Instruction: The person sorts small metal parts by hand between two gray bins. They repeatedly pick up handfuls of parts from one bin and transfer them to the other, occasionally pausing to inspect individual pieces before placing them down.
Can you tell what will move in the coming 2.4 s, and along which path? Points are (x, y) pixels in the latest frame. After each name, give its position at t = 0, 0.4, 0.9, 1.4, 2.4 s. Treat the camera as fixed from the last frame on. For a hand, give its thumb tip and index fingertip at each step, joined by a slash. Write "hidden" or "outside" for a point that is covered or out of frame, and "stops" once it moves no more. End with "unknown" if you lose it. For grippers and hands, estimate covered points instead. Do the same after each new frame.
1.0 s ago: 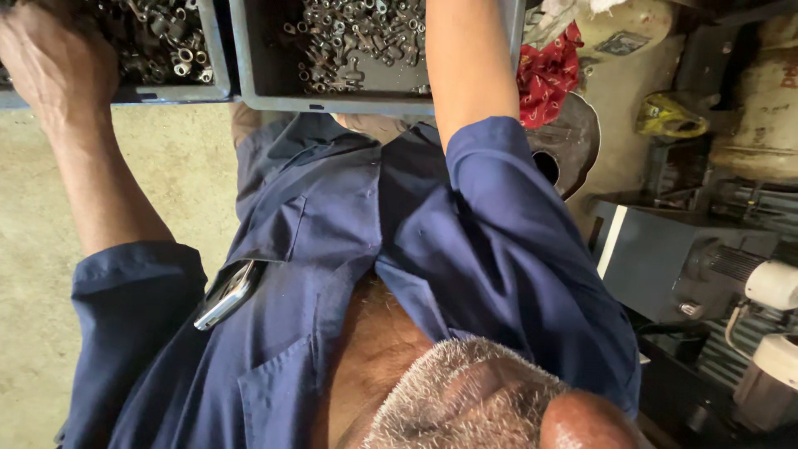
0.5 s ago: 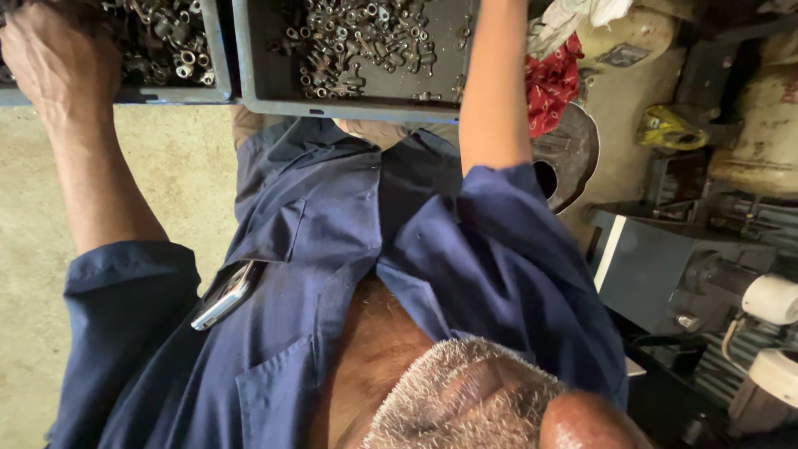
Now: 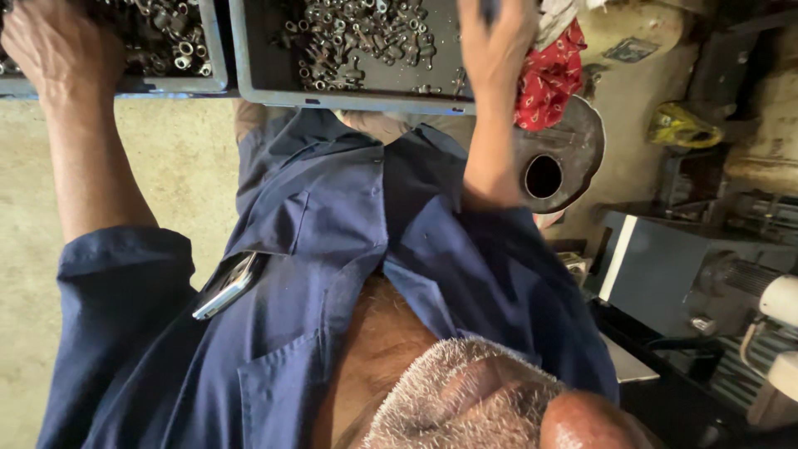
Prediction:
left hand: (71, 25)/(75, 11) (52, 9)/(60, 10) outside/(50, 1) outside (260, 30)/(277, 9)

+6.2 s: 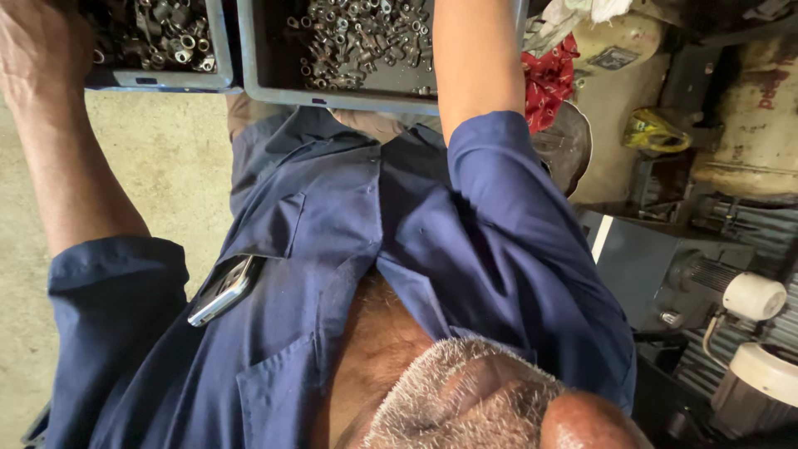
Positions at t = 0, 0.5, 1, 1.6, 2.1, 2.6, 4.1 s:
handful of small metal parts: hidden hidden hidden (474, 30) (469, 19) hidden (434, 28)

